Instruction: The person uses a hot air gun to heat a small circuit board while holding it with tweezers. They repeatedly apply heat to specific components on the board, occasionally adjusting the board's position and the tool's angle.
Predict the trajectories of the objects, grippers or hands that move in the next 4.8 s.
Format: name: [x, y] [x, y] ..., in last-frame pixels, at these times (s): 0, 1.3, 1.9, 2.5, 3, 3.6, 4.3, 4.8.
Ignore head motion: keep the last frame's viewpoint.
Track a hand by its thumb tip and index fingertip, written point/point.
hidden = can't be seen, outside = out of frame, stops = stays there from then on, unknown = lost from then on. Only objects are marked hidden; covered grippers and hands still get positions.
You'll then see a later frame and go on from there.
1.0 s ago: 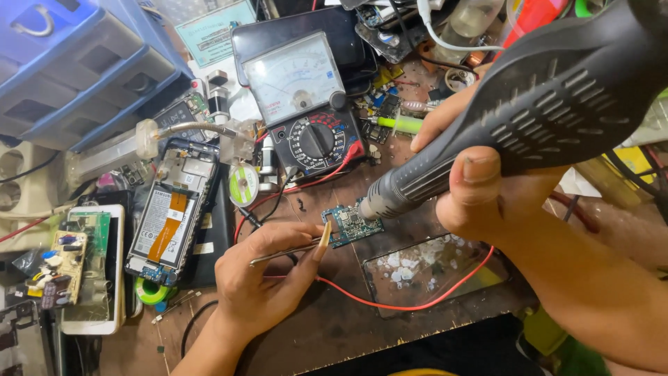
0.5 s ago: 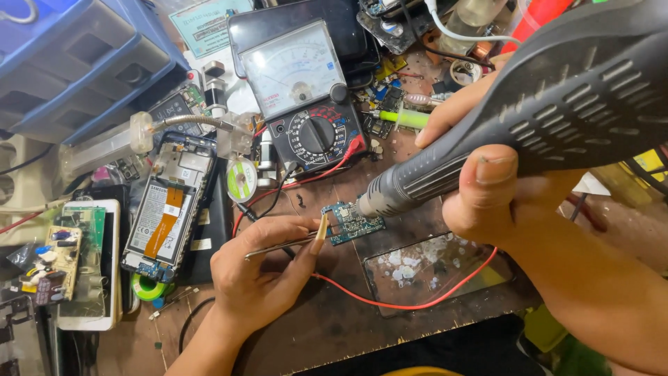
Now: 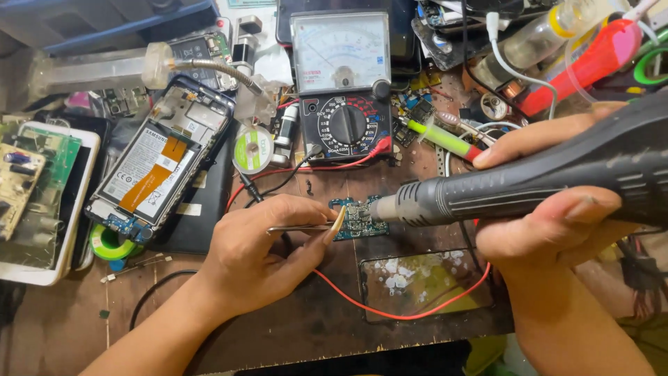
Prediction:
black hot air gun: [543, 180] [509, 180] stops
right hand: [586, 190]/[584, 152] [583, 182]/[517, 167] [569, 182]/[554, 155] [568, 177]/[533, 161] [572, 184]/[539, 157] [571, 184]/[529, 167] [571, 185]/[545, 159] [570, 179]/[548, 162]

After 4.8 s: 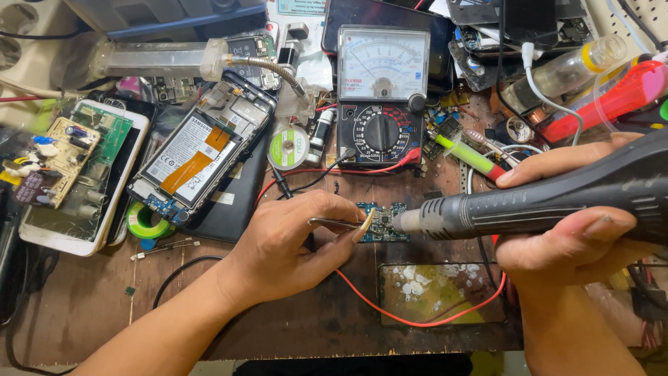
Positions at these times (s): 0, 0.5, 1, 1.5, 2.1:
black hot air gun: [548, 201] [549, 196] [553, 195] [635, 194] [656, 199]
right hand: [608, 201]/[582, 186] [622, 201]/[561, 187] [633, 203]/[579, 181] [619, 195]/[541, 196] [619, 203]/[525, 201]

